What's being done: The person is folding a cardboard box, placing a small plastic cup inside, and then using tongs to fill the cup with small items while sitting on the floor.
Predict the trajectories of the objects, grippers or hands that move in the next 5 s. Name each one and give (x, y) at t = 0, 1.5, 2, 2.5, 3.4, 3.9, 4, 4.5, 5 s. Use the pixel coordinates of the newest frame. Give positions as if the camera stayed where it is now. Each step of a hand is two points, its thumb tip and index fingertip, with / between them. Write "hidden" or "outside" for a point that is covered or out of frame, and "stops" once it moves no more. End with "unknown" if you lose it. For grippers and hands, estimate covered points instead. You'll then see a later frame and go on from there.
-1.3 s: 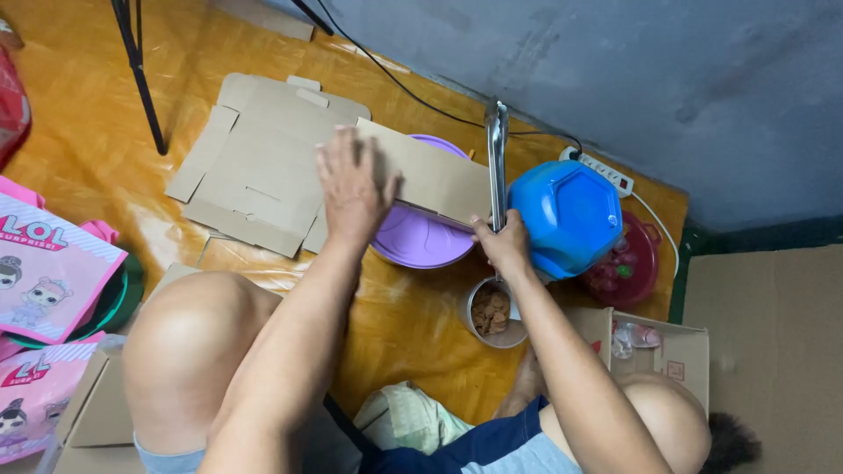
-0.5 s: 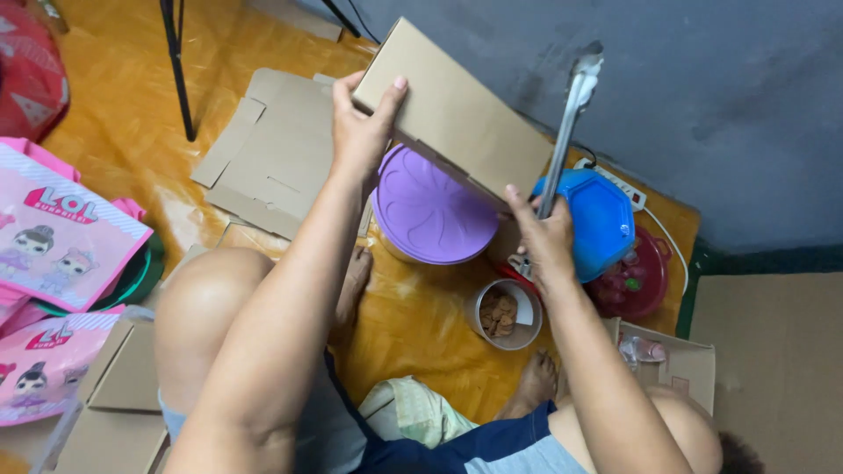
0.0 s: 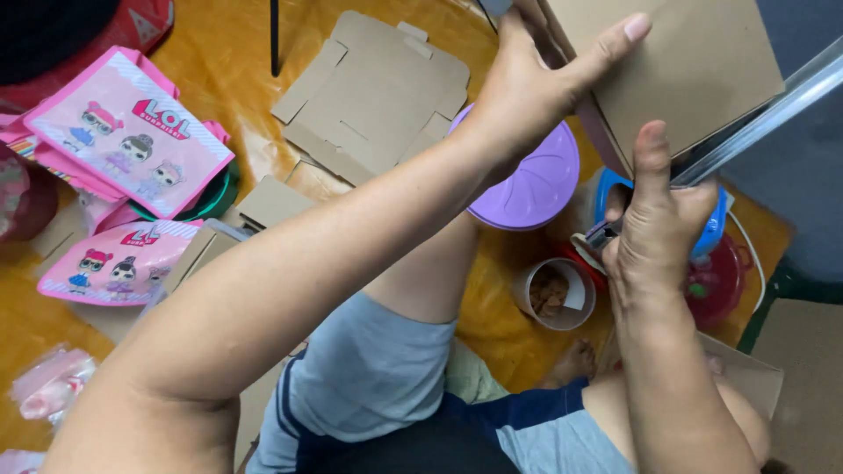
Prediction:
closed brown cardboard box: (665, 72) (334, 147) (382, 159) (451, 126) (292, 191) (195, 299) (201, 306) (225, 314) (230, 312)
metal tongs: (751, 136) (639, 160) (593, 113) (523, 112) (374, 150) (463, 152) (474, 150) (512, 157) (532, 152)
left hand: (624, 44)/(580, 12) (304, 186)/(294, 121) (350, 180)/(362, 118) (412, 147)/(382, 121) (156, 193)/(155, 151) (151, 336)/(90, 320) (165, 341)/(100, 326) (192, 351)/(134, 338) (196, 348)/(144, 325)
right hand: (659, 128)/(658, 133) (589, 187)/(598, 198) (533, 204)/(559, 215) (504, 190)/(512, 190) (361, 238)/(391, 220) (424, 177)/(451, 178) (433, 175)/(461, 178) (471, 175)/(488, 175) (494, 171)/(500, 178)

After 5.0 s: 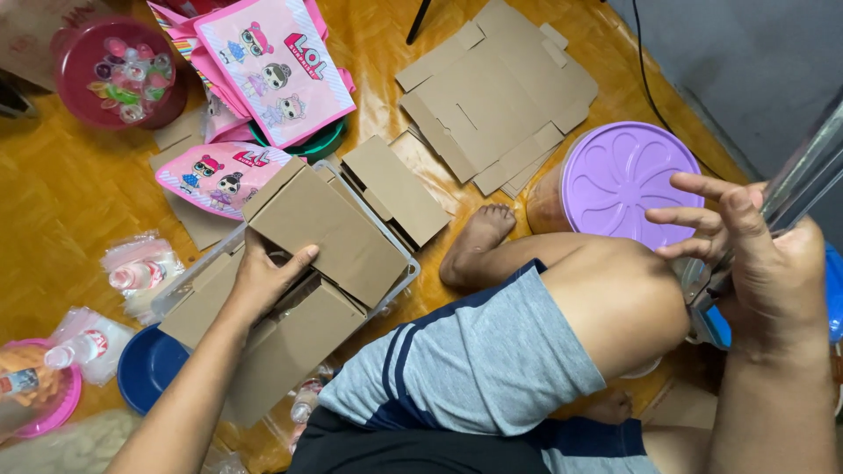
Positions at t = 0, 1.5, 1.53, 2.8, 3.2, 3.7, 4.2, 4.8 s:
closed brown cardboard box: (329, 234) (347, 182) stops
metal tongs: (794, 184) outside outside (837, 391) (718, 282) (698, 200) (685, 200) (682, 237)
foldable cardboard box blank: (495, 92) (495, 92) (495, 92) (506, 85) (502, 81) (513, 81) (555, 22) outside
left hand: (312, 254)/(272, 217) outside (823, 144)/(790, 129) (498, 167)/(482, 179) (493, 159)/(481, 163) (506, 148)/(500, 149) (591, 62)/(584, 59) outside
right hand: (743, 190)/(719, 200) outside outside (826, 446)/(836, 449) (723, 326)/(741, 328) (690, 239)/(708, 243) (681, 237)/(720, 238) (833, 284)/outside

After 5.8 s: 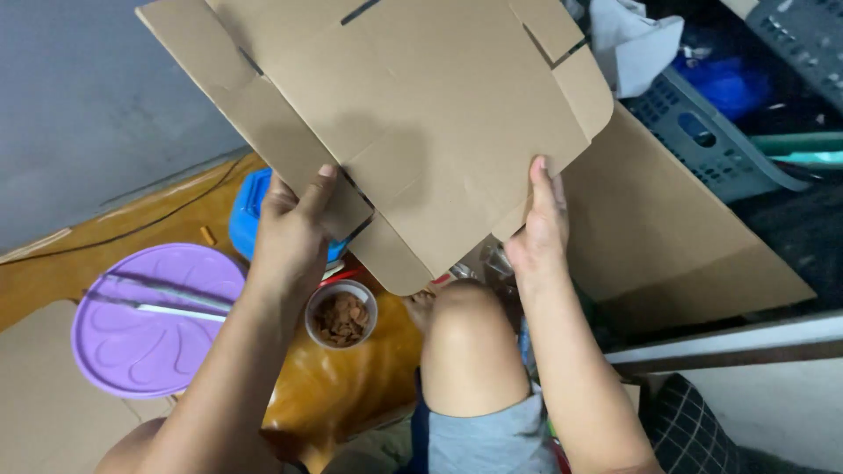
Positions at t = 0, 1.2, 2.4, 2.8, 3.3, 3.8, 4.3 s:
foldable cardboard box blank: (395, 118) (499, 219) (486, 245) (502, 241) (571, 226) (590, 176) (454, 200)
dark feather duster: hidden (657, 247) (520, 256) (607, 252) (748, 208) (772, 152) (518, 222)
left hand: (324, 167)/(316, 150) (454, 232)/(451, 229) (447, 229)/(447, 239) (476, 234)/(465, 234) (499, 208)/(510, 205) (507, 197)/(503, 197) (443, 214)/(441, 223)
right hand: (543, 157)/(539, 152) (612, 325)/(617, 320) (549, 333)/(550, 338) (574, 299)/(566, 315) (645, 278)/(656, 282) (721, 197)/(703, 215) (542, 279)/(547, 294)

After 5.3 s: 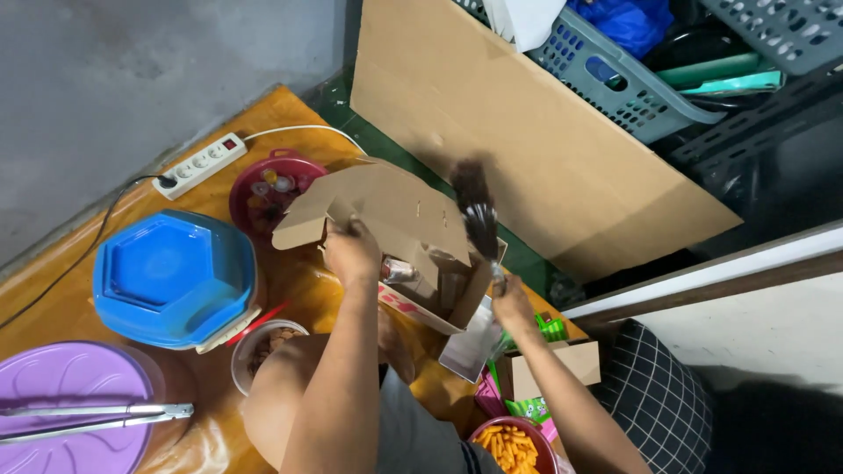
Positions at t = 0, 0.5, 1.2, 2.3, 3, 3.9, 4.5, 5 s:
foldable cardboard box blank: (382, 211) (364, 200) (253, 263) (47, 432) outside outside outside outside
dark feather duster: (479, 217) (477, 249) (420, 312) stops
left hand: (353, 220)/(344, 225) (311, 192)/(311, 193) outside outside outside outside outside outside
right hand: (497, 281)/(503, 285) (443, 334)/(460, 327) (373, 165)/(381, 122) (41, 277)/(143, 221) (94, 312)/(77, 278) (106, 307)/(105, 286) (89, 310)/(109, 256) (76, 290)/(121, 268)

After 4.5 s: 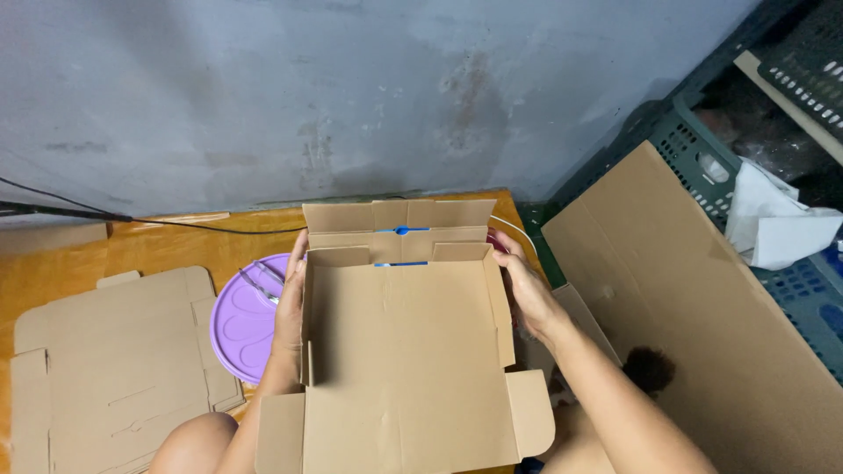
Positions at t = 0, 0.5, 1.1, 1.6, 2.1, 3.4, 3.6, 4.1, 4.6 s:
foldable cardboard box blank: (406, 336) (406, 350) (410, 363) (434, 382) (403, 213) (410, 257) (408, 256) (408, 248) (403, 258)
left hand: (307, 266)/(304, 231) (308, 266)/(320, 249) (317, 271)/(333, 255) (392, 335)/(384, 310) (349, 271)/(342, 253) (302, 252)/(326, 252) (303, 255)/(328, 256) (305, 253)/(316, 249) (305, 252)/(316, 243)
right hand: (497, 250)/(494, 230) (516, 239)/(489, 238) (472, 278)/(478, 266) (461, 303)/(458, 289) (503, 256)/(520, 249) (516, 241)/(487, 252) (509, 243)/(483, 253) (502, 238)/(505, 232) (500, 248)/(496, 242)

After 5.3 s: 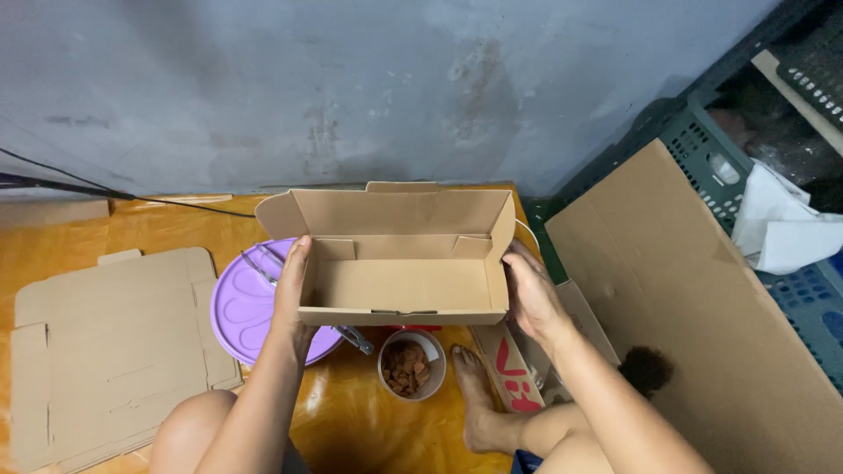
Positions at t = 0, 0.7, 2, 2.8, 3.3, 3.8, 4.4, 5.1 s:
left hand: (301, 241)/(312, 242) (283, 241)/(319, 236) (302, 243)/(314, 235) (304, 240)/(322, 240) (290, 244)/(309, 242) (308, 246)/(330, 250) (313, 240)/(328, 237) (311, 252)/(319, 246)
right hand: (501, 256)/(489, 238) (504, 251)/(494, 235) (508, 250)/(504, 235) (521, 243)/(498, 228) (551, 226)/(481, 227) (474, 250)/(493, 243) (478, 251)/(491, 250) (474, 258)/(484, 260)

